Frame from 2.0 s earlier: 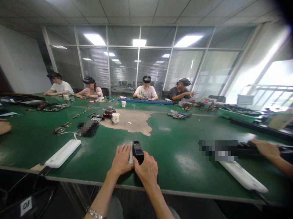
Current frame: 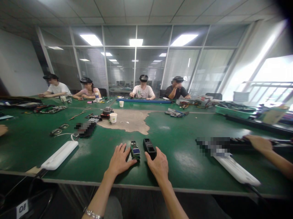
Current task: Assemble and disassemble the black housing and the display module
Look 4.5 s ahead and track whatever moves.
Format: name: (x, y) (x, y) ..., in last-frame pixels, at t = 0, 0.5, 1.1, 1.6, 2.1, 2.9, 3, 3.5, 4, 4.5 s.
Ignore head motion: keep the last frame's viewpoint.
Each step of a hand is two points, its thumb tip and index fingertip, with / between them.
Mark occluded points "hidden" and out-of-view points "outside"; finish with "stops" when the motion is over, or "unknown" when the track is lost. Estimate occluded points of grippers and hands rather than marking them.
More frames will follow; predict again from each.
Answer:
black plastic housing: (150, 148) (149, 148) (138, 143) (135, 146) (135, 150) (138, 141) (144, 139) (151, 147) stops
right hand: (149, 153)/(157, 147) (149, 153)/(153, 149) (137, 146)/(142, 145) (133, 149)/(138, 149) (134, 157)/(139, 153) (139, 145)/(143, 143) (145, 144)/(148, 142) (152, 151)/(156, 148) (150, 152)/(156, 148) (149, 152)/(157, 147)

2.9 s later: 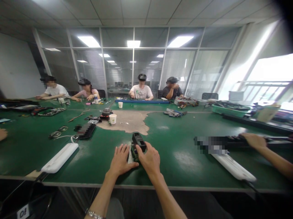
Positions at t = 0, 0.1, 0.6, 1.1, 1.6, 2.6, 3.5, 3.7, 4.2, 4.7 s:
black plastic housing: (139, 142) (144, 140) (151, 147) (150, 148) (150, 148) (137, 144) (135, 151) (135, 149) (150, 147) (149, 149)
left hand: (137, 164)/(130, 146) (138, 163)/(130, 147) (137, 162)/(130, 148) (137, 161)/(130, 148) (137, 160)/(133, 148) (135, 161)/(134, 149) (129, 160)/(131, 147) (131, 161)/(131, 148) (137, 162)/(131, 148) unknown
right hand: (140, 146)/(143, 144) (145, 145)/(148, 142) (152, 151)/(156, 148) (151, 152)/(156, 148) (149, 153)/(157, 147) (137, 148)/(141, 144) (134, 156)/(138, 152) (133, 153)/(138, 149) (148, 151)/(153, 147) (148, 155)/(154, 149)

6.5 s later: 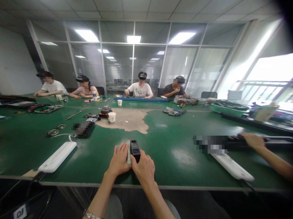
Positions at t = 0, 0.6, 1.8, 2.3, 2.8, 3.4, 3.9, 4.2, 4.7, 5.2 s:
black plastic housing: (135, 150) (135, 148) (149, 149) (150, 148) (149, 147) (135, 147) (135, 152) (136, 151) (148, 144) (151, 149)
right hand: (134, 156)/(139, 153) (133, 153)/(138, 150) (147, 154)/(158, 147) (149, 153)/(155, 148) (149, 152)/(154, 147) (134, 150)/(139, 147) (134, 157)/(141, 152) (134, 155)/(139, 153) (147, 148)/(152, 145) (150, 153)/(156, 150)

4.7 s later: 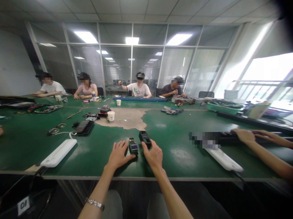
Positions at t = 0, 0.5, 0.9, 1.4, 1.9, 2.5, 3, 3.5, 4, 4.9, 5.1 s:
black plastic housing: (145, 139) (148, 144) (148, 144) (147, 144) (146, 141) (133, 142) (133, 145) (133, 145) (135, 138) (144, 144) (145, 144)
right hand: (145, 142)/(149, 140) (147, 148)/(153, 145) (145, 148)/(156, 141) (146, 148)/(151, 146) (145, 145)/(149, 142) (132, 145)/(137, 143) (131, 150)/(139, 143) (132, 150)/(138, 143) (136, 142)/(140, 136) (143, 148)/(152, 141) (143, 149)/(151, 141)

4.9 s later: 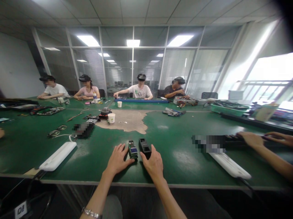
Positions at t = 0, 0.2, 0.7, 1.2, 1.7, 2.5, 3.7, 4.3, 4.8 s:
black plastic housing: (145, 147) (145, 148) (145, 148) (135, 142) (133, 145) (133, 149) (132, 146) (146, 147) (148, 147)
left hand: (135, 160)/(130, 147) (135, 160)/(130, 148) (134, 160)/(130, 147) (133, 160)/(130, 148) (130, 160)/(127, 145) (128, 159)/(127, 145) (130, 159)/(127, 144) (135, 160)/(128, 145) (135, 160)/(128, 144)
right hand: (143, 152)/(153, 145) (143, 152)/(152, 145) (144, 153)/(148, 148) (135, 146)/(138, 143) (132, 151)/(136, 146) (130, 153)/(139, 145) (130, 150)/(136, 145) (147, 150)/(150, 148) (146, 152)/(156, 144)

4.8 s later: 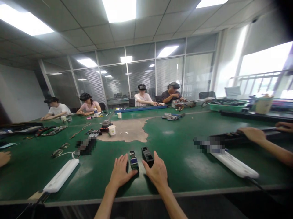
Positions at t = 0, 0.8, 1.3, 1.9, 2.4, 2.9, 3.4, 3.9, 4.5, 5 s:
black plastic housing: (147, 156) (146, 155) (132, 155) (132, 159) (131, 160) (131, 157) (140, 150) (148, 158) stops
left hand: (136, 171)/(128, 155) (130, 164)/(129, 158) (129, 165)/(129, 160) (125, 165)/(126, 157) (126, 165)/(128, 157) (126, 165)/(128, 157) (127, 164)/(129, 159) stops
right hand: (146, 160)/(155, 152) (145, 160)/(150, 154) (130, 159)/(136, 155) (129, 163)/(139, 154) (130, 165)/(135, 159) (129, 162)/(134, 156) (139, 156)/(145, 150) (148, 162)/(153, 157) (146, 162)/(158, 152) (146, 164)/(154, 160)

